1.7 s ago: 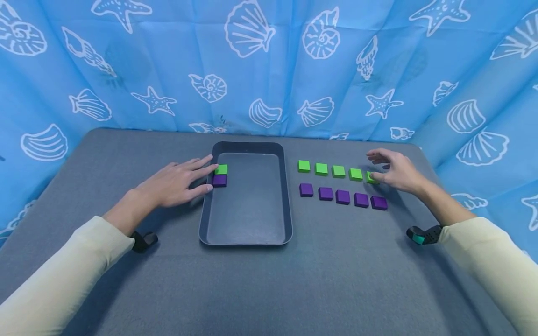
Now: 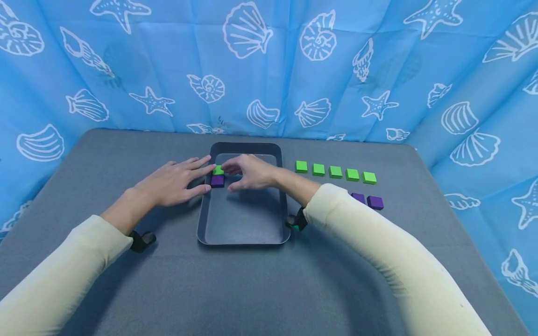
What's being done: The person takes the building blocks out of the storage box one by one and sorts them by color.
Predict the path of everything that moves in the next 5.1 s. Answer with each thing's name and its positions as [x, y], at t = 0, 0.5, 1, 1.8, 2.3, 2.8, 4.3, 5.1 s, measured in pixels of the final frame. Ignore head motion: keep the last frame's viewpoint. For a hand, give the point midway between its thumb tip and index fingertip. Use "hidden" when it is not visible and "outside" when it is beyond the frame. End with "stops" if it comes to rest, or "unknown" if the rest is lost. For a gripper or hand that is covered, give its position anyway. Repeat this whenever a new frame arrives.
purple block: [218, 181] [218, 181] [217, 185] [231, 182] [277, 182] [319, 187] [393, 200] [391, 205]
right hand: [229, 179] [227, 181] [224, 183] [238, 178] [285, 178] [327, 184] [404, 200] [373, 177]

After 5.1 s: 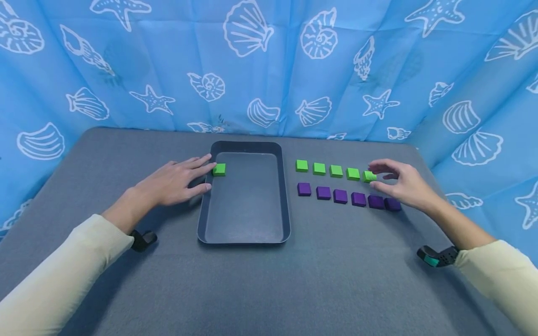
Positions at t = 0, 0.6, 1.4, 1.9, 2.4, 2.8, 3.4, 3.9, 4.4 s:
green block: [219, 169] [219, 169] [219, 169] [219, 169] [219, 169] [218, 170] [234, 166] [279, 164] [335, 156]
right hand: [374, 176] [300, 163] [237, 167] [229, 167] [225, 164] [224, 164] [240, 159] [286, 159] [342, 153]

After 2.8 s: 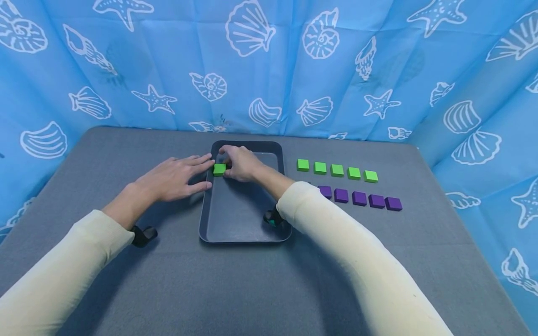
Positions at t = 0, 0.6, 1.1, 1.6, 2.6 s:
green block: [219, 169] [236, 165] [281, 164] [336, 156] [389, 173]
right hand: [226, 163] [242, 158] [287, 158] [344, 152] [399, 170]

